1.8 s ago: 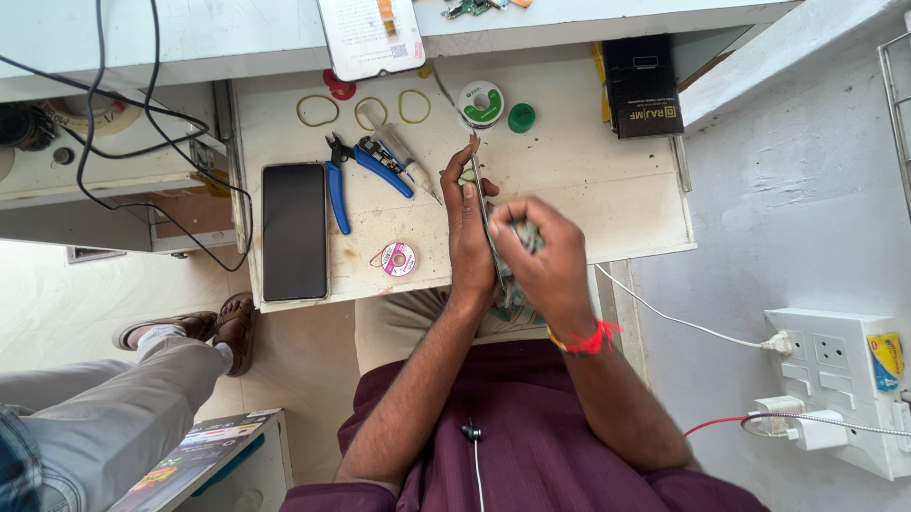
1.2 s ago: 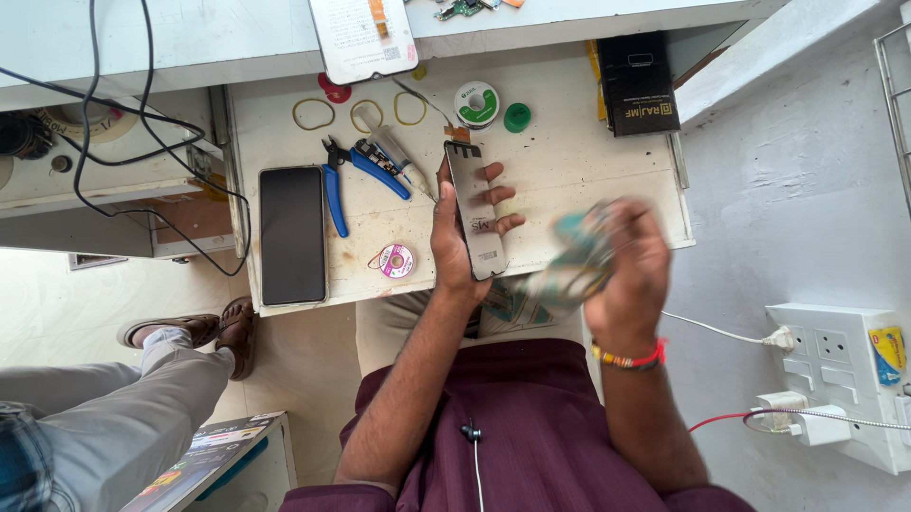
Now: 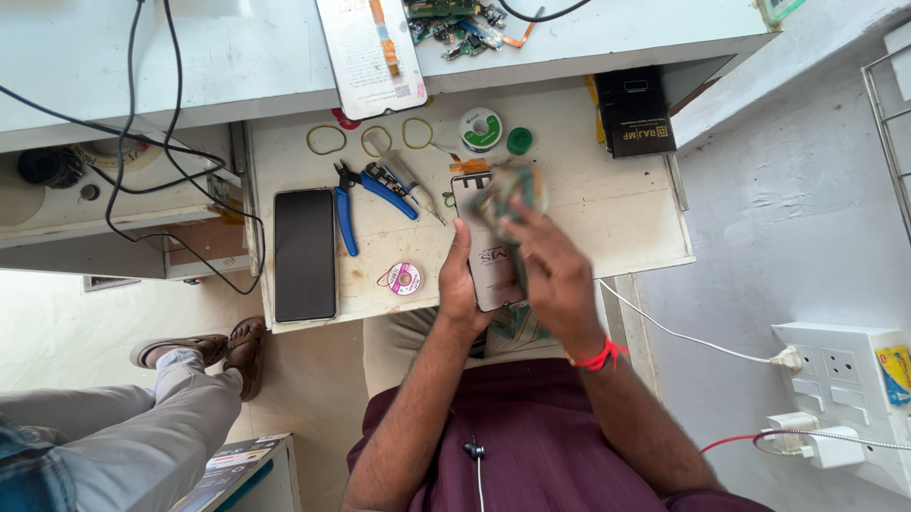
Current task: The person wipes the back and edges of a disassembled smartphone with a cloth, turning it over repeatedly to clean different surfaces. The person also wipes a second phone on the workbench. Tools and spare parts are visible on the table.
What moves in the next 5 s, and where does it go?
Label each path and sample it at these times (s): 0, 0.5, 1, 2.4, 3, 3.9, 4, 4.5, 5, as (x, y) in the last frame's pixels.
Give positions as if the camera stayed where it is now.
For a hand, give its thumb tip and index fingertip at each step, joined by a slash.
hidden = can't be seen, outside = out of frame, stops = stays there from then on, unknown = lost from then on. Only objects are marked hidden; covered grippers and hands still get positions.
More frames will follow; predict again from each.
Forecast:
teal and beige checked cloth: (512, 206) (515, 205) (509, 205) (521, 233) (529, 261) (517, 269) (513, 265) (512, 268) (523, 269)
left hand: (453, 220)/(499, 211) (458, 222)/(514, 218) (453, 219)/(508, 217) (454, 214)/(513, 213) (442, 210)/(490, 179) (448, 203)/(499, 187) (446, 203)/(498, 187) (444, 205)/(491, 184) (442, 205)/(479, 189)
right hand: (524, 249)/(502, 216) (508, 225)/(508, 213) (499, 223)/(497, 214) (518, 205)/(508, 200) (527, 266)/(523, 257) (513, 303)/(510, 291) (507, 303)/(504, 294) (523, 293)/(510, 286) (524, 290)/(519, 276)

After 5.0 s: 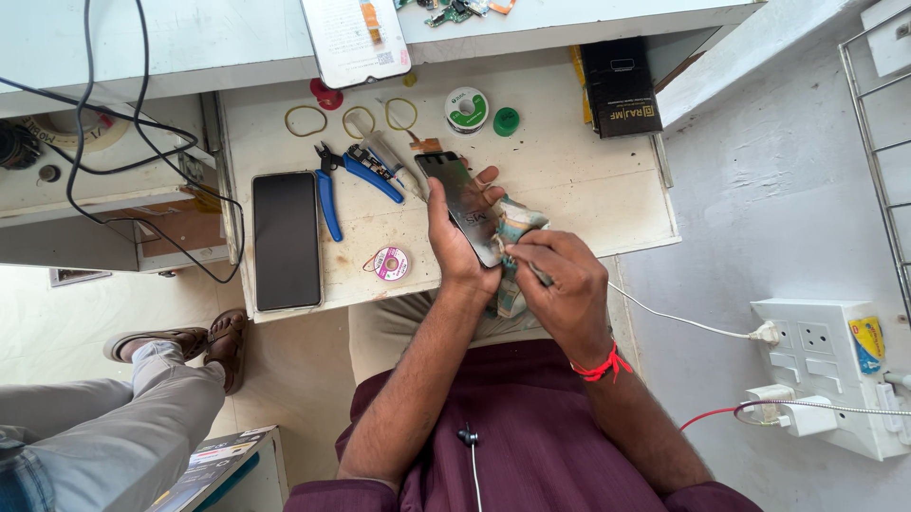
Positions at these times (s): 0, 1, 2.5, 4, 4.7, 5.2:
left hand: (430, 180)/(467, 165) (418, 179)/(463, 152) (412, 181)/(454, 144) (408, 184)/(449, 149) (411, 184)/(451, 143) (408, 183)/(445, 141)

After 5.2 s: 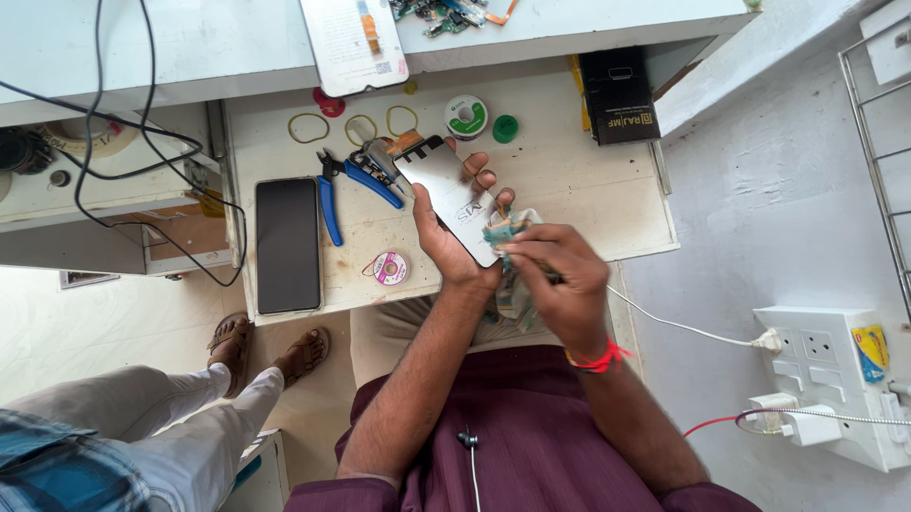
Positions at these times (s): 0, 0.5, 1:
teal and beige checked cloth: (510, 249) (510, 254) (531, 257)
right hand: (517, 256)/(514, 243) (506, 254)/(506, 243) (553, 232)/(552, 223)

